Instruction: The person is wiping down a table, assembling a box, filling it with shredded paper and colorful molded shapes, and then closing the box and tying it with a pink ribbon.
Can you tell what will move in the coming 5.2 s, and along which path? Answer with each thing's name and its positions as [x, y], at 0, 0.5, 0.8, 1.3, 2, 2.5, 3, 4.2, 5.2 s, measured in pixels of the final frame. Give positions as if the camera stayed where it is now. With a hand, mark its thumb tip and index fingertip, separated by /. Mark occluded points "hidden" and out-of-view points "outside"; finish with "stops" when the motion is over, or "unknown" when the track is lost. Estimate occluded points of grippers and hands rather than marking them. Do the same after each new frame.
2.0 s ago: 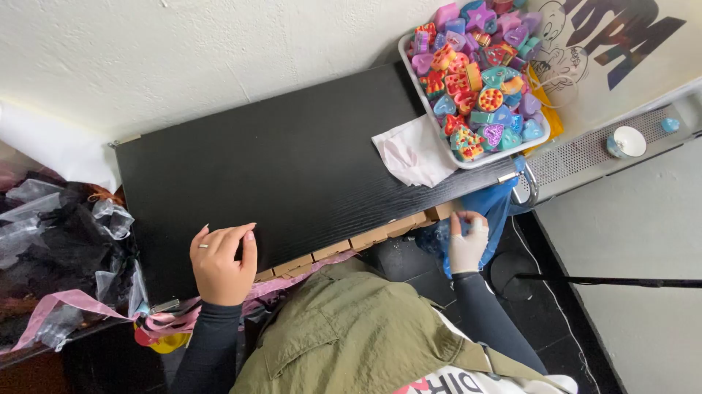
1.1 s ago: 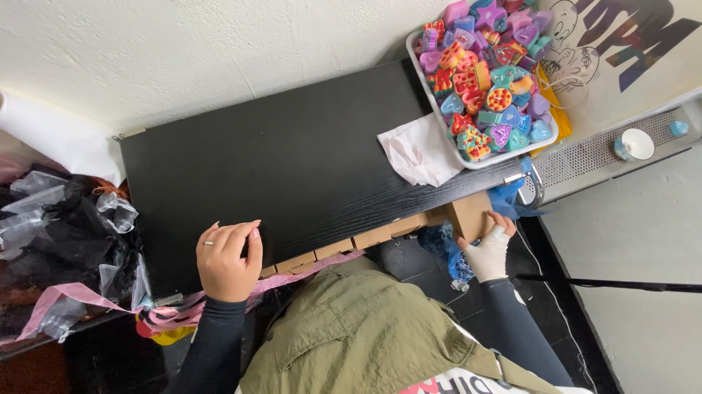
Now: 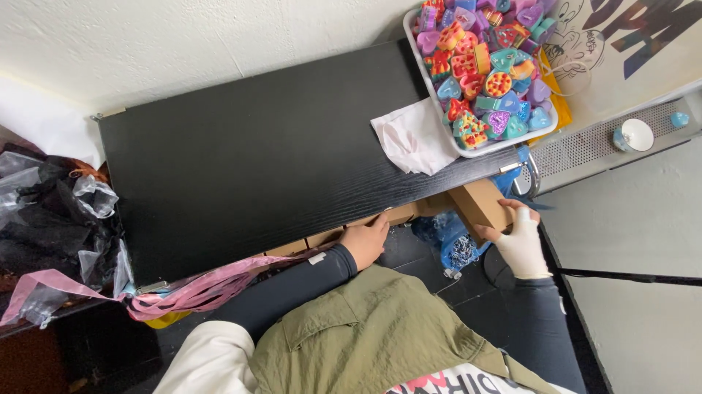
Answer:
brown cardboard box with hinged lid: [480, 208] [495, 225] [524, 224] [489, 229] [327, 186] [284, 176] [286, 178] [301, 173] [291, 174]
blue plastic bag: [452, 239] [452, 239] [452, 239] [452, 239] [452, 239] [452, 239] [452, 239] [469, 216] [480, 213]
left hand: [378, 249]/[383, 221] [376, 242]/[386, 221] [371, 233]/[382, 216] [375, 235]/[378, 225] [352, 257]/[322, 200] [305, 232]/[267, 185] [307, 232]/[269, 186] [312, 229]/[281, 180] [443, 262]/[449, 247]
right hand: [482, 230]/[507, 202] [514, 261]/[521, 217] [537, 240]/[551, 215] [503, 248]/[494, 211] [390, 234]/[390, 204] [454, 199]/[449, 201] [443, 184]/[438, 197] [470, 219]/[489, 216] [465, 219]/[483, 203]

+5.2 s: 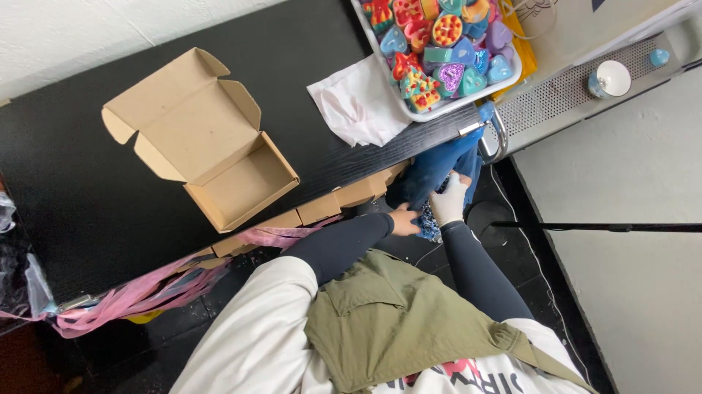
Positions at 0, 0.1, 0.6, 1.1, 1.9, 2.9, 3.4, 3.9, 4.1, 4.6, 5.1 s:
clump of black and white shredded paper: hidden hidden [428, 195] [402, 204] [422, 199] [463, 168] [543, 148] [457, 190] [412, 197] [505, 157] [428, 207]
blue plastic bag: [437, 181] [435, 179] [433, 182] [429, 180] [431, 178] [423, 188] [423, 188] [423, 183] [428, 172] [422, 189] [419, 185]
left hand: [416, 233]/[421, 217] [410, 229]/[420, 226] [396, 223]/[400, 195] [390, 223]/[388, 204] [403, 228]/[395, 195] [404, 221]/[398, 221] [393, 222]/[384, 223] [405, 234]/[401, 194] [396, 224]/[400, 207] [388, 225]/[391, 222] [376, 213]/[384, 197]
right hand: [431, 187]/[448, 168] [434, 187]/[446, 170] [436, 190]/[446, 178] [401, 206]/[399, 191] [427, 201]/[424, 181] [452, 165]/[463, 151] [542, 146]/[555, 133] [483, 174]/[469, 175] [428, 177]/[420, 167] [514, 134]/[510, 133] [414, 188]/[413, 196]

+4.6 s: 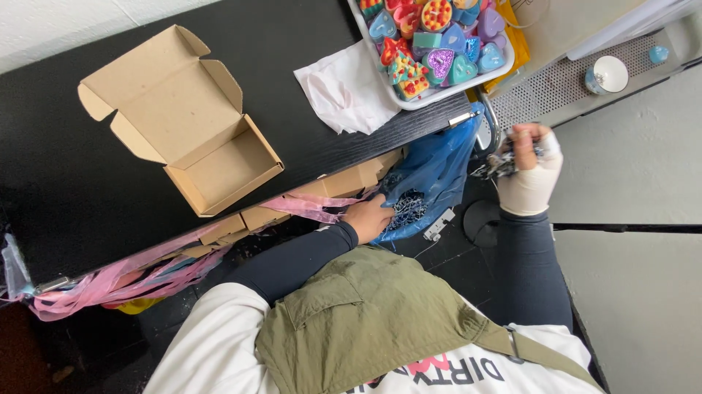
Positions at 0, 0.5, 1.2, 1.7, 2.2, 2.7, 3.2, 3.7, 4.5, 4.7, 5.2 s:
brown cardboard box with hinged lid: [208, 147] [208, 147] [208, 147] [208, 147] [208, 147] [208, 147] [208, 147] [202, 158] [212, 160] [207, 161] [212, 167]
clump of black and white shredded paper: [511, 155] [431, 204] [433, 221] [394, 203] [311, 185] [208, 164] [196, 190] [195, 187] [211, 189] [211, 192] [216, 194]
blue plastic bag: [426, 186] [423, 181] [421, 180] [403, 177] stops
left hand: [389, 221]/[393, 218] [377, 209]/[386, 193] [376, 221]/[382, 201] [371, 188]/[409, 208] [217, 163]/[271, 135] [210, 146]/[204, 133] [212, 214]/[189, 178] [226, 235]/[200, 213] [235, 223]/[209, 213] [235, 239]/[207, 219] [238, 228]/[219, 218]
right hand: [522, 133]/[517, 132] [417, 185]/[416, 193] [419, 202]/[418, 199] [407, 182]/[390, 166] [251, 288]/[227, 217] [269, 177]/[273, 137] [283, 207]/[275, 188] [245, 243]/[229, 191] [264, 240]/[265, 191] [265, 238]/[266, 194] [265, 243]/[280, 200]

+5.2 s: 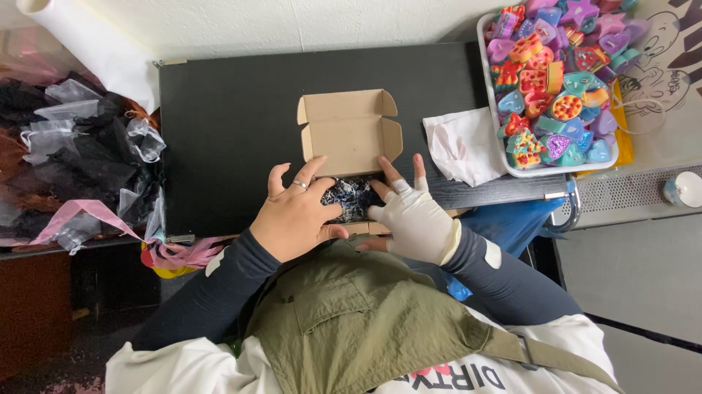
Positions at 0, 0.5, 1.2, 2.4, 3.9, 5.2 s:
brown cardboard box with hinged lid: [351, 174] [352, 175] [353, 176] [365, 162] stops
clump of black and white shredded paper: [351, 198] [346, 202] [343, 201] [369, 185] stops
white wiping cloth: [464, 147] [464, 147] [464, 147] [447, 159] hidden [396, 229]
multicolored tree-shaped molded piece: [523, 149] [523, 149] [523, 149] [523, 149] [402, 224] [377, 232]
left hand: [350, 231]/[328, 217] [347, 239]/[320, 222] [340, 233]/[317, 216] [360, 222]/[363, 212] [392, 250]/[396, 192] [385, 238]/[369, 199]
right hand: [361, 251]/[381, 217] [361, 238]/[370, 213] [353, 243]/[360, 205] [434, 189]/[442, 159] [410, 248]/[390, 216] [406, 228]/[400, 209]

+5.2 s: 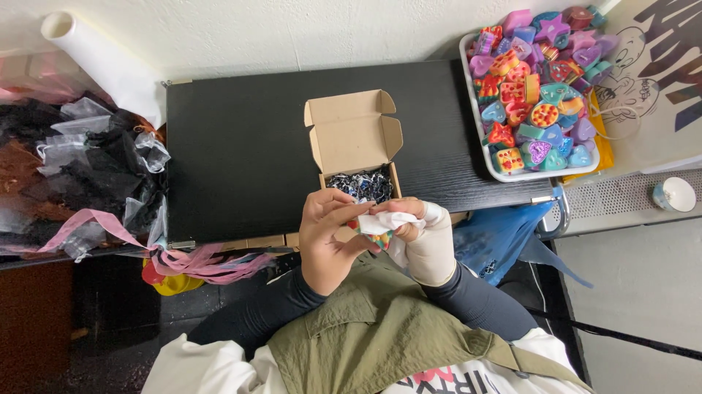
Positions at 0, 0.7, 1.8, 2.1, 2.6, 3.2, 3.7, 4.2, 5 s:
white wiping cloth: [392, 230] [405, 232] [389, 247] [453, 238] [488, 191] [508, 201] [492, 201] [501, 224] [419, 197]
multicolored tree-shaped molded piece: [373, 233] [359, 216] [365, 242] [317, 215] [294, 211] [283, 197] stops
yellow square molded piece with red spots: [509, 160] [509, 160] [509, 160] [509, 160] [514, 156] [519, 160] [498, 167] [513, 192] [375, 239]
left hand: [381, 239]/[364, 200] [357, 223]/[353, 197] [354, 251]/[373, 232] [318, 226]/[317, 203] [290, 218]/[296, 204] [271, 179]/[288, 163] [307, 183]/[312, 171] [313, 188]/[315, 180] [372, 266]/[380, 218]
right hand: [401, 229]/[395, 210] [409, 232]/[397, 223] [388, 239]/[364, 230] [478, 198]/[455, 221] [493, 163]/[530, 166] [525, 164]/[521, 176] [493, 173]/[506, 174] [509, 203]/[522, 193] [426, 204]/[425, 177]

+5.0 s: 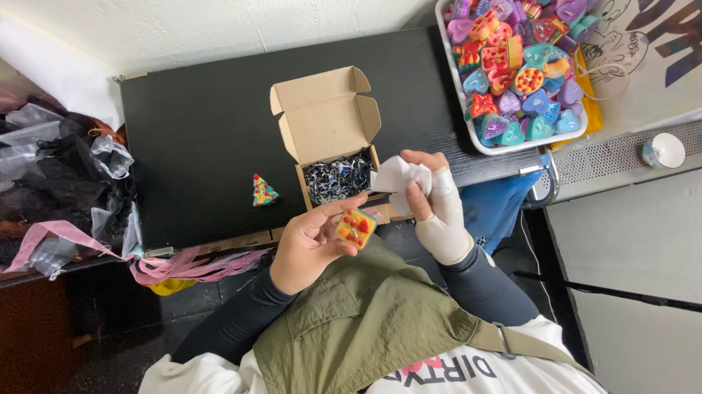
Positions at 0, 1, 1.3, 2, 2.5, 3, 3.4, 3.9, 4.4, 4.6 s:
white wiping cloth: [399, 180] [360, 233] [360, 245] [368, 228] [436, 171] [437, 122] stops
yellow square molded piece with red spots: [355, 228] [322, 226] [354, 238] [353, 232] [254, 213] [221, 198] [226, 189] [226, 189] [226, 189] hidden
sheer gray organza pouch: [112, 156] [112, 156] [112, 156] [112, 156] [112, 156] [112, 156] [112, 156] [101, 151] [149, 144] [261, 185]
left hand: [356, 255]/[360, 204] [345, 243]/[320, 196] [357, 246]/[358, 219] [350, 247]/[357, 216] [283, 230]/[249, 203] [240, 207]/[208, 191] [141, 175]/[109, 163] [81, 157]/[71, 156] [122, 159]/[89, 140] [230, 187]/[218, 177]
right hand: [406, 186]/[406, 158] [355, 252]/[343, 242] [391, 244]/[329, 206] [371, 207]/[352, 203] [457, 165]/[455, 153] [420, 164]/[432, 138] [424, 152]/[427, 142] [422, 153]/[426, 145] [421, 158]/[427, 152] [387, 180]/[388, 178]

